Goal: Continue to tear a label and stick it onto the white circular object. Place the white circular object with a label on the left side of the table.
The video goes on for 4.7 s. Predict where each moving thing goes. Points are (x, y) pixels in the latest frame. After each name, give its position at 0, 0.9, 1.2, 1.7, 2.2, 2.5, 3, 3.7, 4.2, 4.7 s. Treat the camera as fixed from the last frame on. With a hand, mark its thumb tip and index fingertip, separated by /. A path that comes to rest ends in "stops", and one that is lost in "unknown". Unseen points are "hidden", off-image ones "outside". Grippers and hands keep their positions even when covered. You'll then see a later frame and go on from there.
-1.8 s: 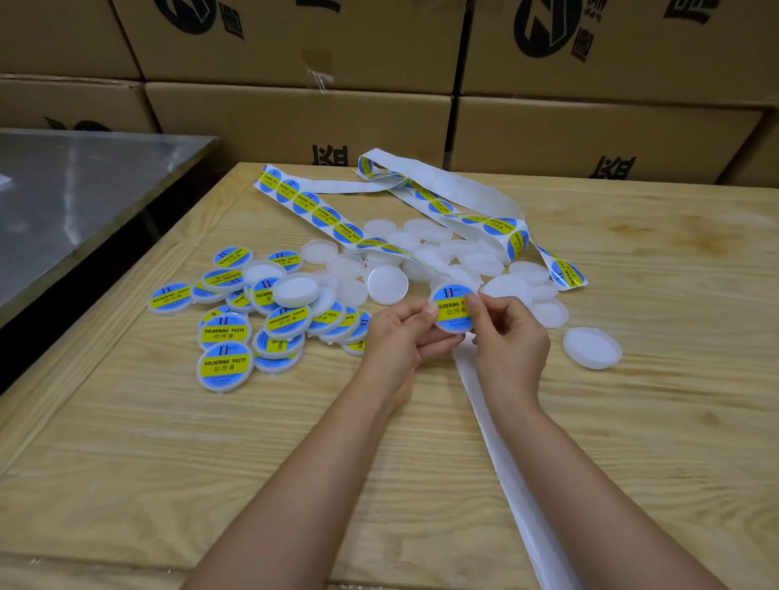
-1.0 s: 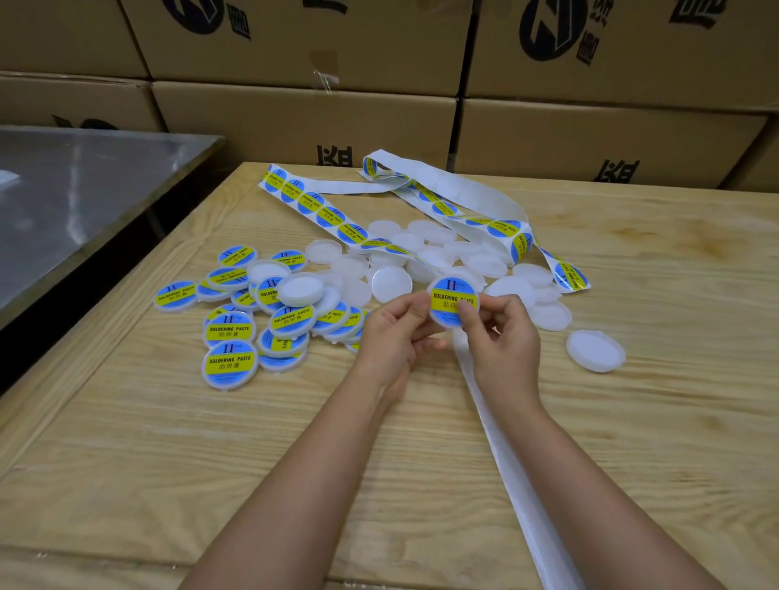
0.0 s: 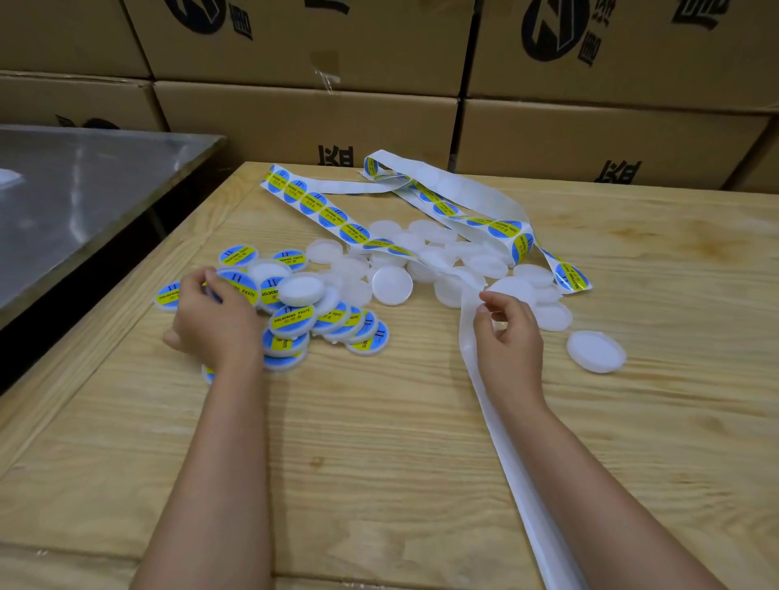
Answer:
white round lid with blue-yellow label: (235, 290) (242, 319) stops
long backing strip of round labels: (383, 247) (388, 246) (394, 253) (405, 271) (408, 276) (409, 272) (404, 260) (417, 258) (416, 258) (402, 252)
round blue-yellow label: hidden hidden (433, 286) (448, 304) (461, 317) (462, 320) (468, 326) (464, 324) (441, 297) (447, 288)
left hand: (199, 277)/(208, 275) (423, 313)/(434, 292) (438, 318)/(439, 315) (438, 340)/(457, 260) (436, 301)/(439, 276) (457, 311)/(451, 274) (463, 315)/(458, 287) (441, 319)/(447, 314) (422, 295)/(420, 293) (426, 296)/(423, 295)
right hand: (483, 308)/(478, 293) (462, 328)/(463, 348) (456, 336)/(484, 368) (488, 295)/(489, 284) (484, 312)/(475, 286) (479, 312)/(471, 284) (480, 298)/(468, 281) (477, 300)/(461, 285) (485, 297)/(467, 287) (469, 297)/(470, 292)

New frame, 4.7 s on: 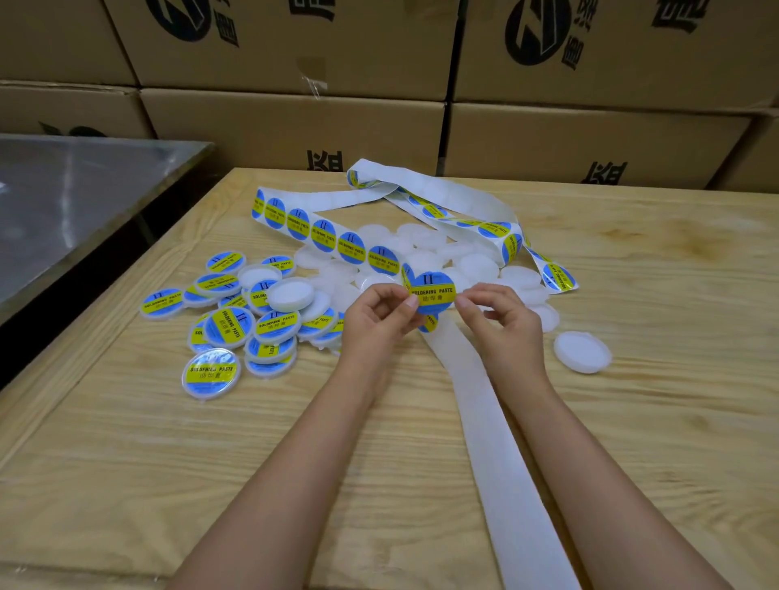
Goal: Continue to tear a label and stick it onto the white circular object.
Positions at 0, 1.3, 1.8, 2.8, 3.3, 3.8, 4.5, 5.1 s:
round blue-yellow label: (433, 292) (442, 291) (468, 254) (442, 303) (441, 304) (440, 309) (457, 320) (434, 308)
white round plastic lid: (376, 281) (399, 292) (444, 310) (439, 304) (439, 306) (440, 311) (458, 322) (434, 309)
left hand: (413, 300)/(409, 299) (419, 308)/(380, 271) (451, 320)/(433, 304) (419, 302)/(437, 303) (421, 304)/(438, 306) (423, 317)/(437, 314) (439, 321)/(451, 321) (410, 305)/(425, 303)
right hand: (455, 300)/(456, 295) (458, 295)/(458, 301) (459, 306)/(479, 275) (461, 297)/(455, 306) (460, 300)/(457, 309) (457, 307)/(463, 314) (474, 297)/(479, 313) (437, 313)/(452, 303)

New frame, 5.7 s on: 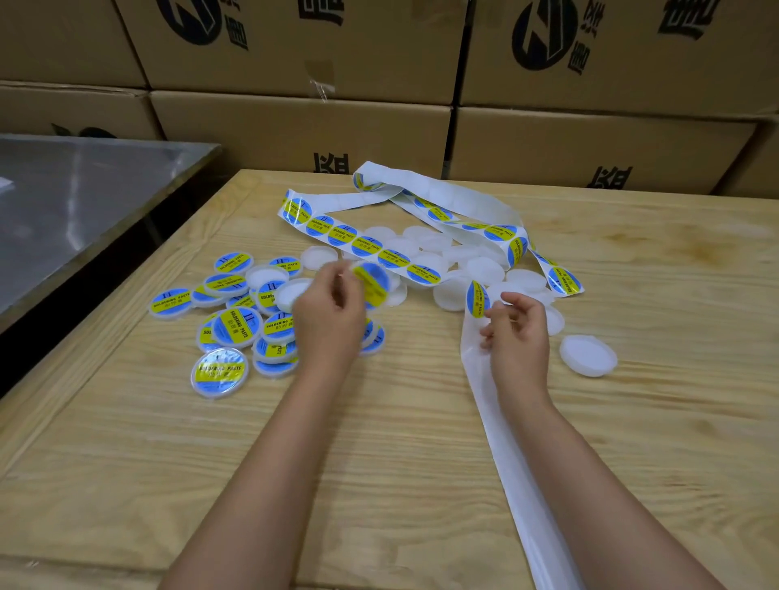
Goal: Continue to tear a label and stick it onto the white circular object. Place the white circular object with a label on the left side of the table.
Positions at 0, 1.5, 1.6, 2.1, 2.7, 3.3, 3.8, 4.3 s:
long backing strip of round labels: (393, 258) (398, 249) (397, 249) (400, 255) (397, 256) (375, 285) (372, 271) (372, 271)
round blue-yellow label: (369, 283) (267, 313) stops
white round plastic lid: (369, 285) (267, 314) stops
round blue-yellow label: (477, 298) (441, 333) (441, 333) (446, 339) (454, 359) (441, 326) (432, 315) (442, 295)
round blue-yellow label: hidden (426, 301) (426, 301) (444, 317) (456, 315) hidden hidden hidden
left hand: (346, 271)/(359, 268) (439, 332)/(420, 315) (441, 330)/(428, 309) (436, 339)/(435, 320) (451, 351)/(447, 346) (428, 309)/(423, 313) (420, 294)/(417, 300) (406, 291)/(425, 279)
right hand: (498, 304)/(502, 295) (459, 336)/(453, 339) (462, 334)/(454, 338) (460, 317)/(451, 317) (466, 301)/(455, 289) (488, 295)/(471, 288) (449, 315)/(448, 306) (457, 311)/(459, 312)

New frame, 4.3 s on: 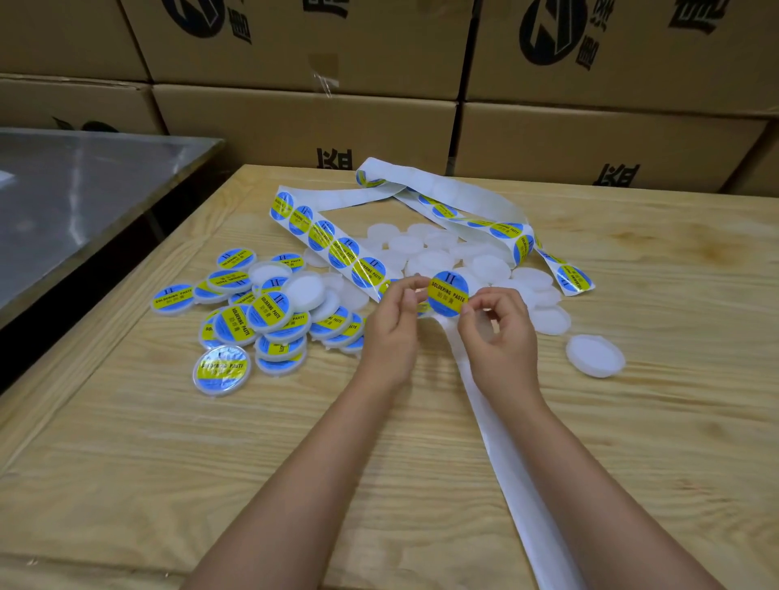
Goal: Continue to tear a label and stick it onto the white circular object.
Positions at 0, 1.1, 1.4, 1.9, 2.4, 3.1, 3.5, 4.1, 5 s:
round blue-yellow label: (448, 293) (465, 275) (464, 282) (471, 279) (479, 263) (469, 282) (453, 300) (452, 304) (458, 308)
white round plastic lid: hidden (429, 331) (422, 320) (421, 317) (438, 315) (444, 298) (449, 302) (450, 305) (458, 309)
left hand: (411, 289)/(429, 277) (430, 338)/(427, 322) (433, 337)/(432, 291) (402, 326)/(420, 275) (424, 323)/(428, 269) (423, 300)/(430, 298) (426, 300)/(433, 299) (429, 303)/(434, 304) (438, 311)/(444, 310)
right hand: (462, 310)/(464, 310) (458, 314)/(469, 297) (475, 300)/(475, 302) (488, 293)/(482, 299) (453, 317)/(478, 288) (484, 290)/(479, 294) (469, 302)/(466, 310) (467, 305)/(468, 314) (475, 297)/(475, 297)

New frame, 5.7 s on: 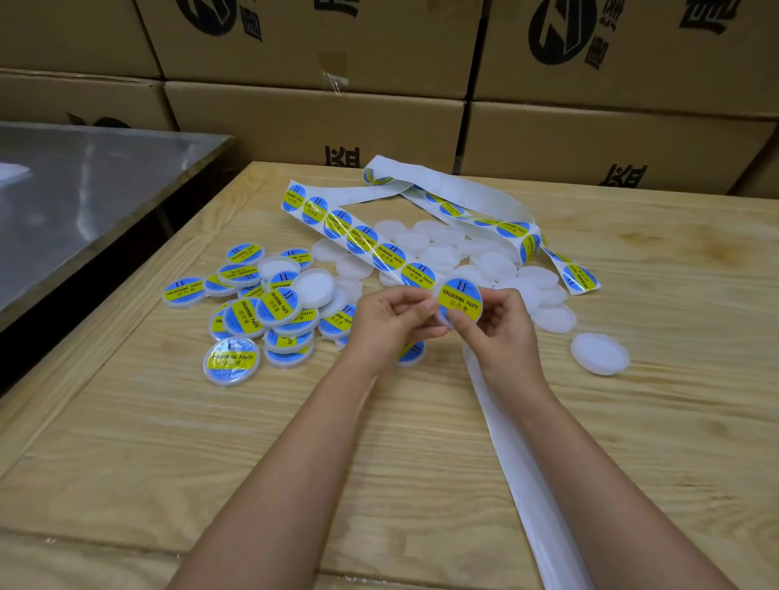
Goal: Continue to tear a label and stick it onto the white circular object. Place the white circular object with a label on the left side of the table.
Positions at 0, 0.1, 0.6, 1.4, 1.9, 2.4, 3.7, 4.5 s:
long backing strip of round labels: (388, 257) (388, 257) (388, 257) (388, 257) (391, 255) (413, 271) (409, 279) (409, 277)
round blue-yellow label: (459, 302) (453, 303) (390, 279) (282, 287) stops
white round plastic lid: (459, 303) (453, 304) (390, 281) (282, 288) stops
round blue-yellow label: hidden hidden (448, 289) (448, 289) (448, 289) (469, 315) (473, 317) (466, 312)
white round lid with blue-yellow label: (411, 353) (411, 353) (411, 353) (417, 349) (389, 343) (366, 338) stops
left hand: (431, 306)/(436, 302) (424, 301)/(430, 298) (366, 267)/(378, 266) (415, 305)/(382, 281) (387, 319)/(396, 290) (470, 348)/(478, 336) (443, 313)/(453, 297) (477, 324)/(466, 300)
right hand: (447, 310)/(469, 297) (453, 308)/(466, 300) (487, 298)/(487, 283) (476, 309)/(472, 283) (462, 321)/(456, 312) (553, 332)/(578, 308) (487, 308)/(502, 285) (472, 314)/(475, 293)

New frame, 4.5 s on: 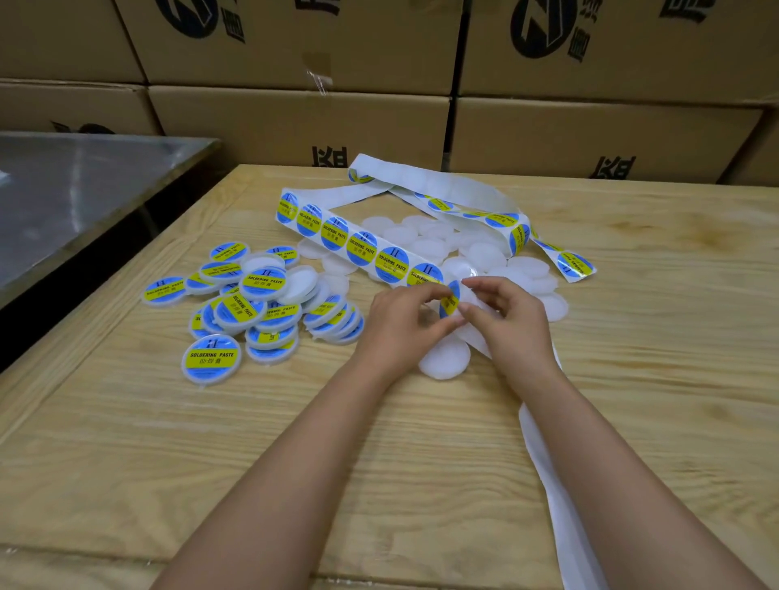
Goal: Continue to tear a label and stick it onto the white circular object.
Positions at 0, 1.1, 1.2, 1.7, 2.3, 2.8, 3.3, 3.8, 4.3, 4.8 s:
long backing strip of round labels: (391, 264) (366, 253) (361, 251) (381, 266) stops
round blue-yellow label: (452, 299) (425, 291) (421, 297) (453, 274) (464, 266) (473, 267) (471, 239) (488, 241) (458, 284) (447, 303)
white round plastic lid: (446, 356) (446, 356) (446, 356) (446, 356) (446, 356) (437, 338) (412, 298) (438, 287) (435, 295) (445, 304)
left hand: (465, 312)/(453, 289) (423, 275)/(416, 282) (434, 278)/(424, 286) (436, 280)/(427, 289) (469, 304)/(429, 304) (465, 341)/(441, 315) (405, 263)/(423, 307) (408, 279)/(432, 288) (416, 288)/(438, 294) (424, 296)/(449, 301)
right hand: (460, 303)/(462, 280) (473, 292)/(470, 287) (454, 287)/(452, 282) (447, 288)/(453, 284) (477, 278)/(476, 280) (484, 279)/(486, 281) (459, 292)/(473, 260) (462, 291)/(487, 259) (476, 275)/(467, 285) (465, 285)/(465, 307)

